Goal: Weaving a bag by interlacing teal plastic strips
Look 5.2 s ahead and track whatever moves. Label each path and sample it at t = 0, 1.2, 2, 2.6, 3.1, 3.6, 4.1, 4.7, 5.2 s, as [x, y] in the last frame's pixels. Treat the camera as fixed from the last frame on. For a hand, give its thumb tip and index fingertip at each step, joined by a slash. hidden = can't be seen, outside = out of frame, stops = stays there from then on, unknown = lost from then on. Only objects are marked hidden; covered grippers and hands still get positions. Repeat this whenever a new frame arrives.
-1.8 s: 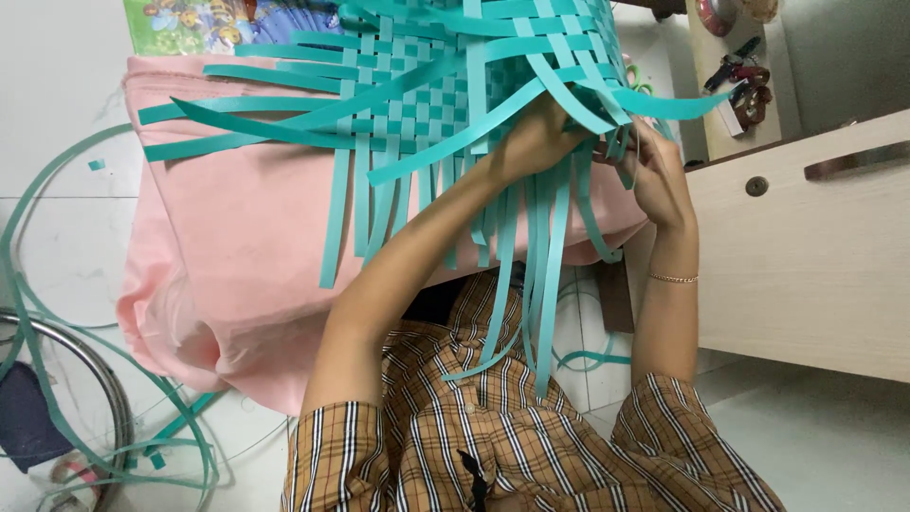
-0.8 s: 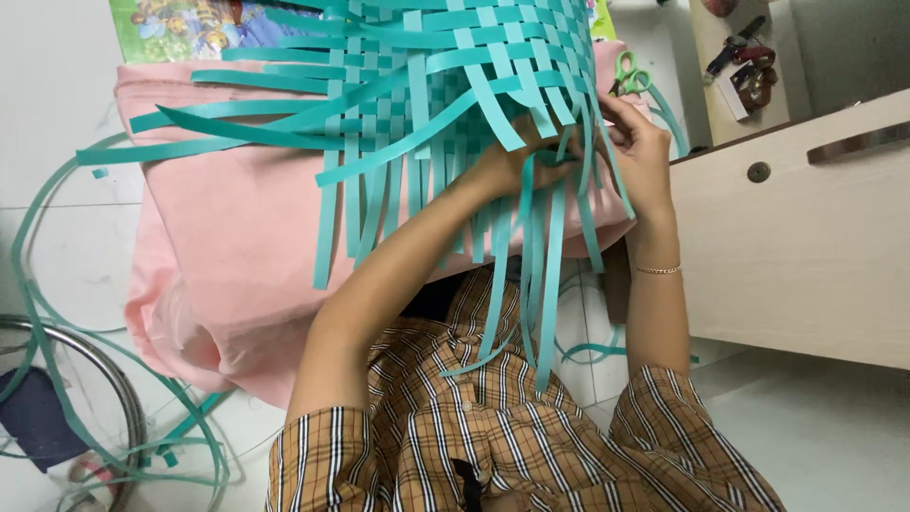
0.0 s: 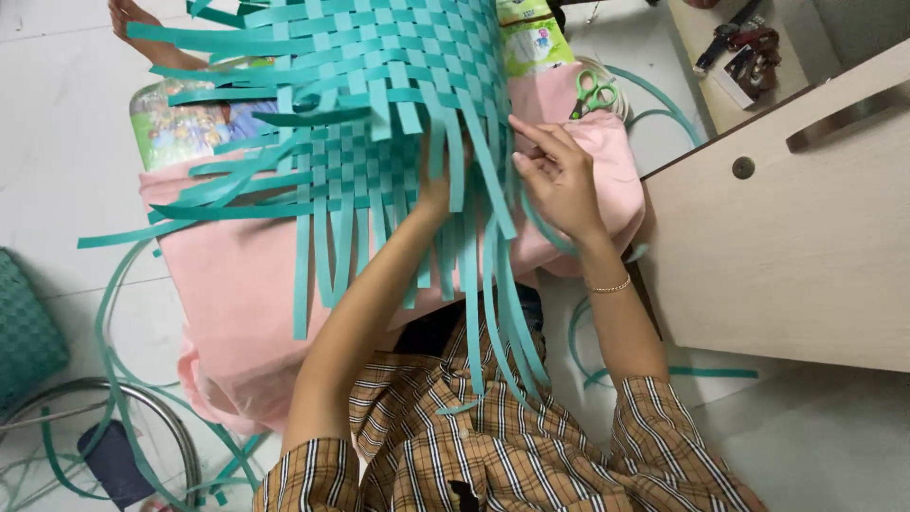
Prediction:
left hand: [466, 145]/[454, 128] [459, 212]/[447, 210] [498, 261]/[488, 248] [476, 250]/[462, 249] [503, 280]/[503, 272] [492, 264]/[492, 255] [488, 242]/[479, 239] [504, 293]/[508, 296] [461, 250]/[461, 245]
right hand: [515, 155]/[511, 119] [495, 191]/[494, 159] [494, 186]/[496, 152] [498, 187]/[501, 153] [501, 187]/[502, 150] [505, 189]/[504, 148] [508, 189]/[503, 150] [508, 189]/[505, 146] [502, 199]/[507, 146]

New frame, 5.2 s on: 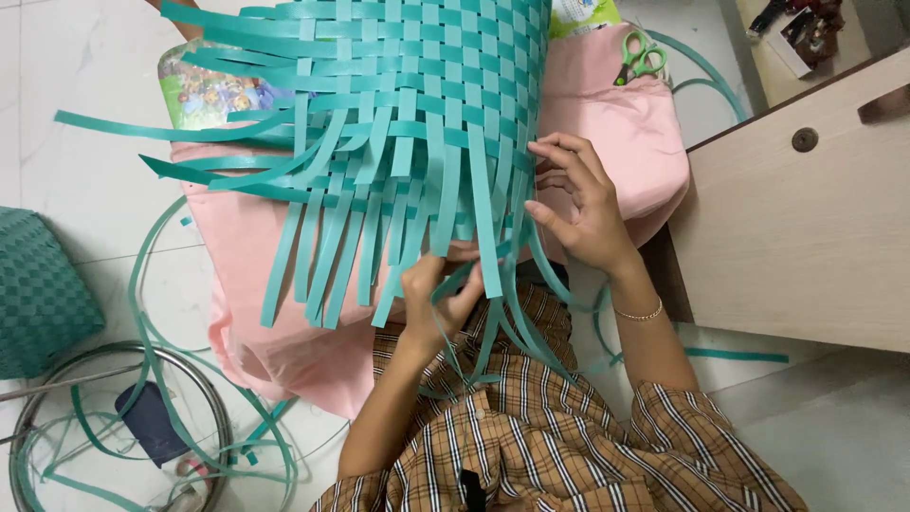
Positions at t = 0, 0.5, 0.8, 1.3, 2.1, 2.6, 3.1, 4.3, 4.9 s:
left hand: [476, 258]/[475, 253] [501, 252]/[496, 249] [493, 242]/[486, 240] [478, 220]/[483, 222] [468, 203]/[476, 230] [469, 249]/[457, 249] [468, 262]/[464, 260] [437, 210]/[439, 197] [458, 255]/[441, 268]
right hand: [523, 203]/[529, 143] [516, 197]/[526, 144] [521, 193]/[530, 140] [526, 183]/[531, 141] [511, 206]/[520, 151] [513, 214]/[518, 149] [510, 209]/[518, 144] [504, 188]/[504, 142] [507, 203]/[509, 140]

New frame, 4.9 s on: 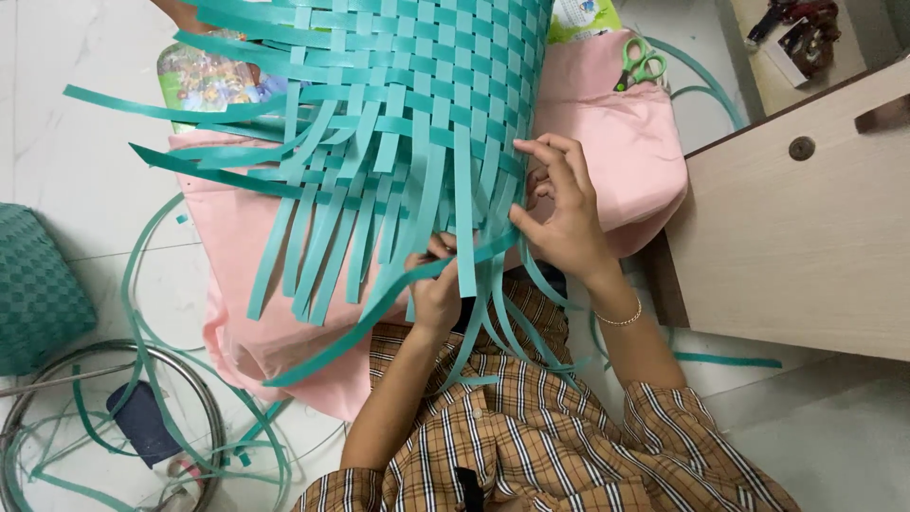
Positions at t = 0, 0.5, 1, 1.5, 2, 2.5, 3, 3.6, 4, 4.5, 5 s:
left hand: [460, 254]/[442, 267] [447, 241]/[448, 253] [453, 216]/[464, 214] [484, 222]/[484, 228] [494, 222]/[503, 218] [519, 221]/[506, 206] [465, 225]/[495, 207] [488, 238]/[469, 242] [469, 267]/[485, 277] [475, 240]/[436, 168] [485, 174]/[474, 190]
right hand: [510, 203]/[514, 140] [508, 190]/[519, 134] [515, 189]/[514, 139] [526, 198]/[502, 153] [533, 186]/[502, 152] [495, 227]/[504, 155] [533, 159]/[520, 137] [516, 163]/[486, 151] [519, 163]/[491, 150] [522, 159]/[500, 148] [522, 164]/[490, 158]

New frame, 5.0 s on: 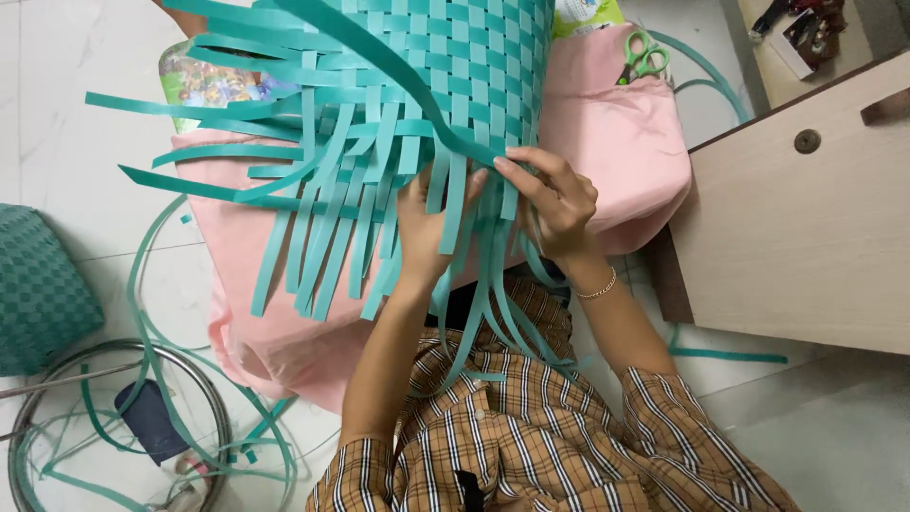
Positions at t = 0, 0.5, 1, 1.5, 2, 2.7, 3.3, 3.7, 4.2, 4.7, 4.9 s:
left hand: [485, 172]/[473, 187] [476, 163]/[476, 182] [487, 179]/[483, 168] [477, 166]/[447, 149] [495, 162]/[447, 150] [488, 174]/[476, 182] [461, 157]/[454, 160] [467, 181]/[468, 178] [467, 247]/[459, 187] [460, 213]/[449, 195] [466, 197]/[455, 186]
right hand: [522, 161]/[490, 155] [525, 163]/[495, 167] [517, 167]/[496, 180] [510, 169]/[494, 192] [518, 171]/[503, 185] [511, 163]/[497, 155] [516, 210]/[522, 99] [514, 187]/[515, 94] [524, 203]/[524, 71] [522, 206]/[526, 86] [523, 203]/[524, 93]

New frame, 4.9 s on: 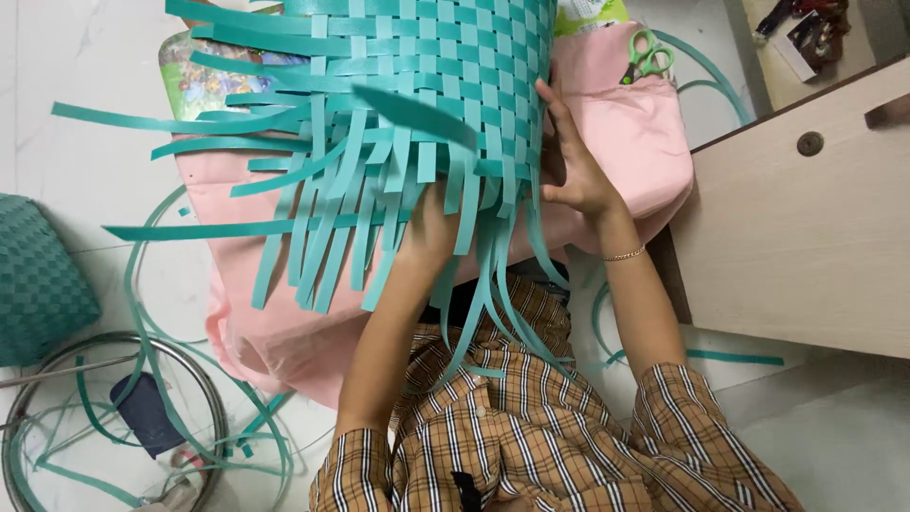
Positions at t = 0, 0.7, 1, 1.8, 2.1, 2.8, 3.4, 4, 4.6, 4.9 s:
left hand: [472, 192]/[461, 181] [360, 222]/[375, 187] [341, 216]/[364, 179] [386, 206]/[393, 177] [468, 202]/[444, 161] [468, 160]/[459, 147] [472, 193]/[477, 145] [469, 145]/[464, 141] [494, 216]/[478, 138] [478, 191]/[475, 154]
right hand: [531, 198]/[534, 87] [538, 198]/[543, 85] [536, 201]/[542, 87] [531, 184]/[540, 94] [538, 179]/[531, 133] [489, 158]/[481, 120] [495, 156]/[487, 111] [490, 159]/[501, 139] [488, 145]/[494, 147] [488, 142]/[492, 129]

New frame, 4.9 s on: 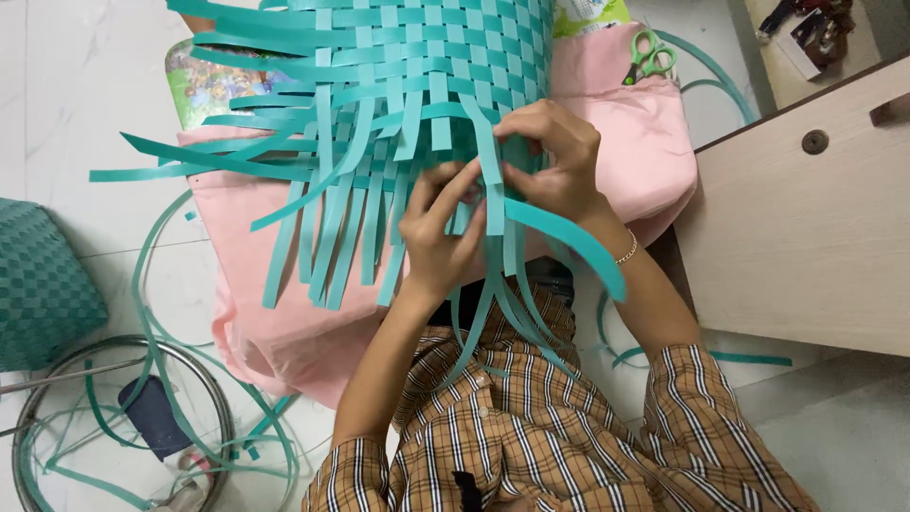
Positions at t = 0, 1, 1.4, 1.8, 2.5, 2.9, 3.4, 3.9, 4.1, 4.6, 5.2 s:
left hand: [481, 195]/[477, 158] [499, 176]/[496, 199] [495, 163]/[437, 141] [489, 155]/[429, 135] [449, 158]/[405, 103] [465, 141]/[472, 142] [430, 224]/[438, 176] [446, 207]/[456, 138] [456, 203]/[445, 160] [463, 178]/[448, 170] [433, 150]/[413, 125]
right hand: [490, 146]/[494, 134] [497, 139]/[493, 125] [506, 137]/[503, 127] [524, 184]/[506, 114] [508, 169]/[510, 83] [507, 170]/[499, 74] [520, 158]/[523, 72] [549, 187]/[542, 82] [544, 187]/[540, 79] [532, 178]/[535, 84] [551, 136]/[543, 88]

